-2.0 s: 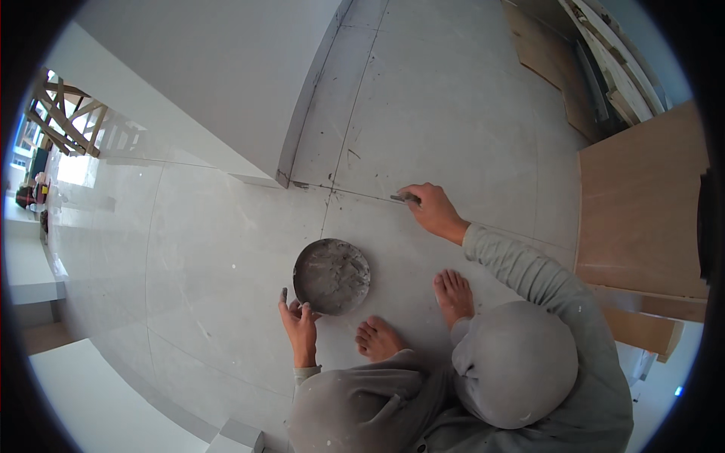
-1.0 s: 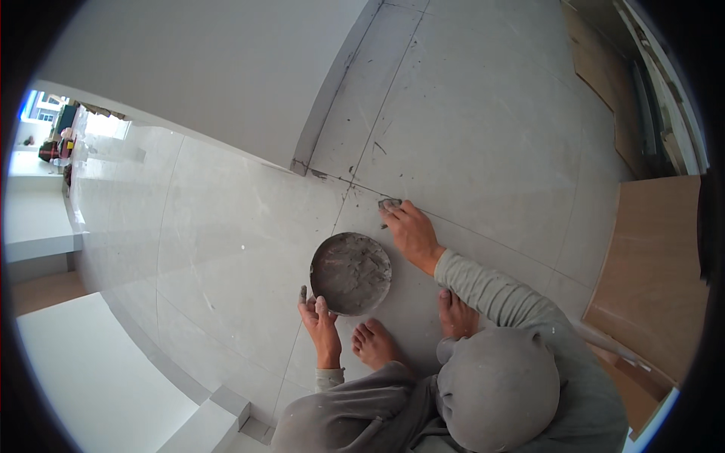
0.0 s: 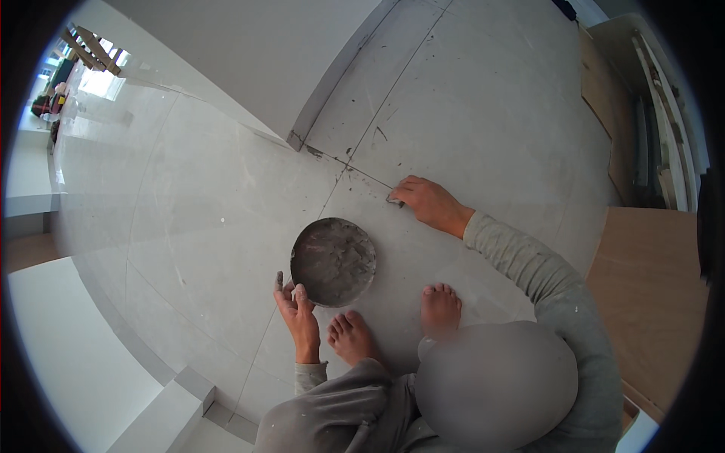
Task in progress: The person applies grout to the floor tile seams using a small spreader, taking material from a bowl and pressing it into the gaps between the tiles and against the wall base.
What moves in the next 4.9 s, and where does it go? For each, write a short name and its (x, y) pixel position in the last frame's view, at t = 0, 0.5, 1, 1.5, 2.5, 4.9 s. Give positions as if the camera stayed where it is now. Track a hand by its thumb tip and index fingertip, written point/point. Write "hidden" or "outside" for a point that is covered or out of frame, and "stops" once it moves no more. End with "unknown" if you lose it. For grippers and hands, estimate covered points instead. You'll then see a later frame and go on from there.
round bowl of gray grout: (333, 262) (334, 261) (331, 261) (329, 259) (249, 291) (233, 295)
small gray grout spreader: (395, 198) (419, 191) (418, 213) (422, 215) (330, 184) (340, 142)
left hand: (299, 286)/(283, 272) (298, 284)/(282, 271) (295, 284)/(279, 273) (298, 286)/(281, 275) (245, 319)/(238, 314) (306, 232)/(286, 207)
right hand: (410, 200)/(397, 197) (427, 204)/(418, 191) (428, 225)/(418, 214) (429, 211)/(416, 208) (334, 188)/(328, 182) (338, 142)/(345, 130)

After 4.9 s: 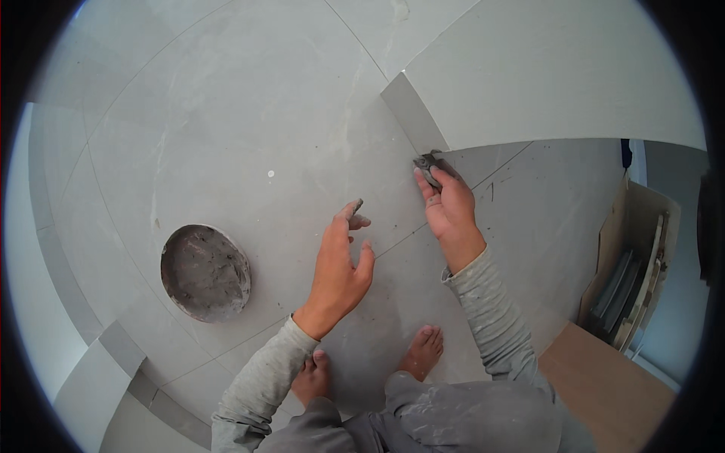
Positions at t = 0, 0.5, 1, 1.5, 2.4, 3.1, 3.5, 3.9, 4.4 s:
round bowl of gray grout: (206, 273) (206, 273) (206, 273) (206, 273) (206, 273) (206, 267) (201, 266) (225, 252) (243, 267)
small gray grout spreader: (428, 169) (437, 172) (435, 171) (447, 182) (443, 222) (390, 258) (385, 271) (331, 302) (274, 279)
right hand: (433, 169)/(435, 161) (452, 175)/(454, 165) (441, 170)/(440, 167) (458, 183)/(453, 175) (451, 236)/(446, 217) (407, 269)/(400, 252) (402, 282)/(393, 266) (335, 307)/(329, 290) (291, 289)/(281, 274)

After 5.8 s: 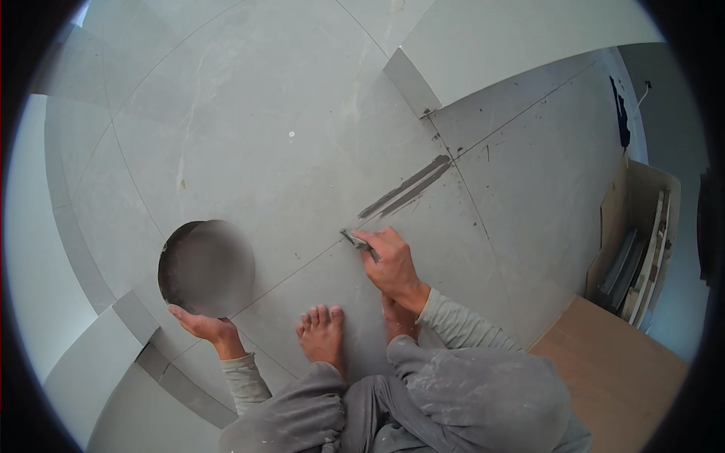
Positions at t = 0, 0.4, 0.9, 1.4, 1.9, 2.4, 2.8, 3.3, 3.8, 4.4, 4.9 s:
round bowl of gray grout: (206, 270) (198, 289) (203, 284) (210, 265) (200, 283) (205, 280) (198, 286) (200, 285) (196, 284) (202, 282) (194, 274)
small gray grout spreader: (357, 240) (406, 173) (421, 174) (351, 235) (332, 236) (316, 261) (376, 210) (319, 246) (332, 234) (300, 281) (348, 195)
left hand: (166, 308)/(171, 286) (167, 325)/(171, 307) (166, 314)/(173, 296) (169, 296)/(169, 273) (159, 316)/(161, 293) (166, 312)/(167, 290) (161, 318)/(161, 299) (163, 319)/(164, 301) (162, 322)/(161, 305) (168, 316)/(158, 314) (157, 311)/(157, 304)
right hand: (377, 240)/(368, 223) (413, 178)/(408, 165) (425, 178)/(425, 165) (362, 243)/(353, 226) (345, 246)/(333, 229) (336, 262)/(321, 246) (380, 217)/(377, 201) (328, 254)/(315, 238) (338, 242)/(329, 224) (312, 288)/(300, 280) (355, 202)/(348, 190)

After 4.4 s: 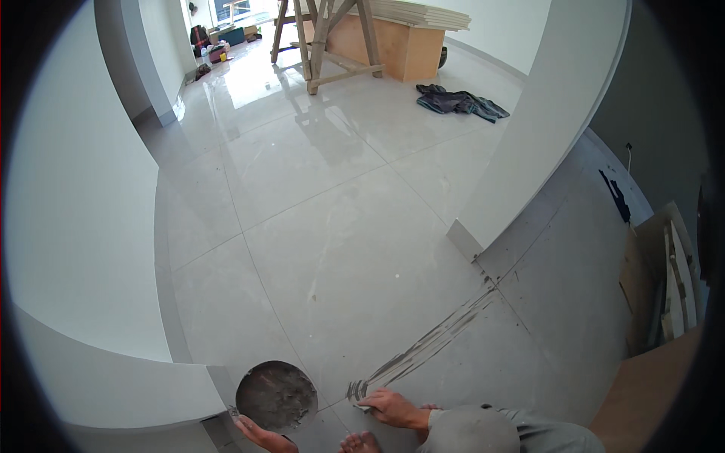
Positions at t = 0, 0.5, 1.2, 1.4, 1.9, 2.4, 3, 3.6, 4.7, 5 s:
round bowl of gray grout: (276, 396) (269, 388) (275, 388) (280, 398) (283, 409) (286, 417) stops
small gray grout spreader: (361, 404) (405, 337) (446, 302) (390, 363) (396, 358) (357, 385) (334, 370) (318, 331) (315, 352) (297, 305)
left hand: (241, 414)/(227, 411) (232, 409)/(228, 403) (232, 404)/(227, 395) (240, 414)/(235, 404) (243, 426)/(242, 414) (249, 437)/(242, 426) stops
right hand: (371, 411)/(361, 404) (411, 343)/(405, 333) (450, 308)/(448, 300) (404, 361)/(397, 351) (401, 362)/(395, 350) (364, 385)/(353, 382) (350, 373)/(340, 374) (330, 326)/(320, 330) (327, 354)/(317, 352) (313, 316)/(300, 312)

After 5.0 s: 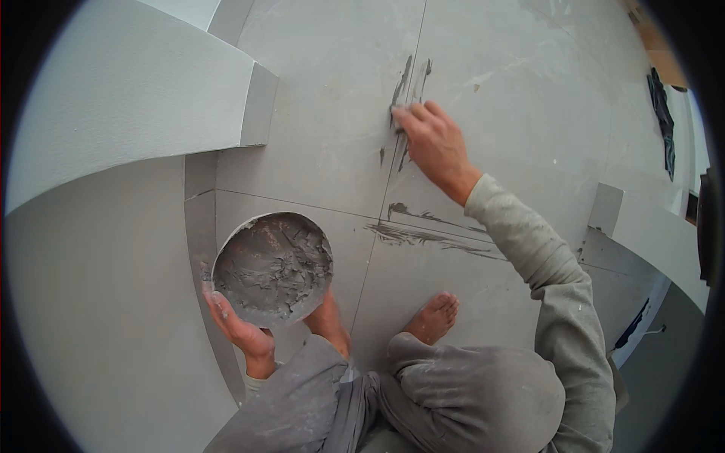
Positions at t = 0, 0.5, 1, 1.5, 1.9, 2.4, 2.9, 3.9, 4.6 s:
round bowl of gray grout: (273, 270) (271, 268) (274, 263) (263, 256) (253, 241) (256, 237) (261, 239) (259, 252) (255, 250)
small gray grout spreader: (398, 116) (380, 194) (372, 280) (435, 225) (578, 268) (449, 258) (586, 242) (606, 187) (605, 182)
left hand: (210, 298)/(207, 268) (210, 298)/(209, 271) (212, 293)/(211, 266) (205, 286)/(213, 258) (196, 277)/(205, 249) (196, 281)/(204, 243) (202, 274)/(199, 243) stops
right hand: (410, 144)/(396, 129) (396, 220)/(382, 202) (387, 289)/(371, 276) (444, 243)/(436, 237) (576, 273)/(582, 264) (462, 262)/(466, 244) (584, 251)/(590, 239) (607, 196)/(608, 187) (607, 195)/(607, 192)

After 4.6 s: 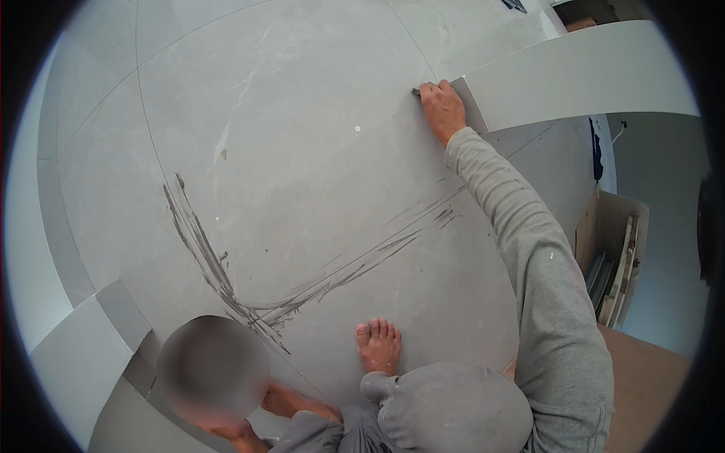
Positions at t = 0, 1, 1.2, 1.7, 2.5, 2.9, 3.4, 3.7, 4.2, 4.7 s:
round bowl of gray grout: (213, 368) (218, 366) (212, 360) (244, 204) (268, 204) stops
small gray grout spreader: (419, 92) (428, 98) (436, 130) (478, 215) (473, 222) (483, 232) (488, 239) (484, 237) (490, 242) (488, 242)
left hand: (178, 405)/(174, 389) (179, 406)/(175, 387) (171, 400)/(169, 377) (198, 186)/(173, 167) (467, 230)/(470, 210) (418, 103)/(415, 87) (433, 128)/(427, 108) (443, 152)/(439, 131) (443, 157)/(444, 131) (437, 146)/(433, 126)
right hand: (430, 99)/(430, 96) (437, 103)/(434, 100) (446, 136)/(446, 133) (486, 219)/(481, 211) (481, 226)/(476, 219) (491, 236)/(489, 229) (495, 243)/(493, 235) (492, 241)/(489, 233) (498, 245)/(495, 238) (496, 246)/(494, 239)

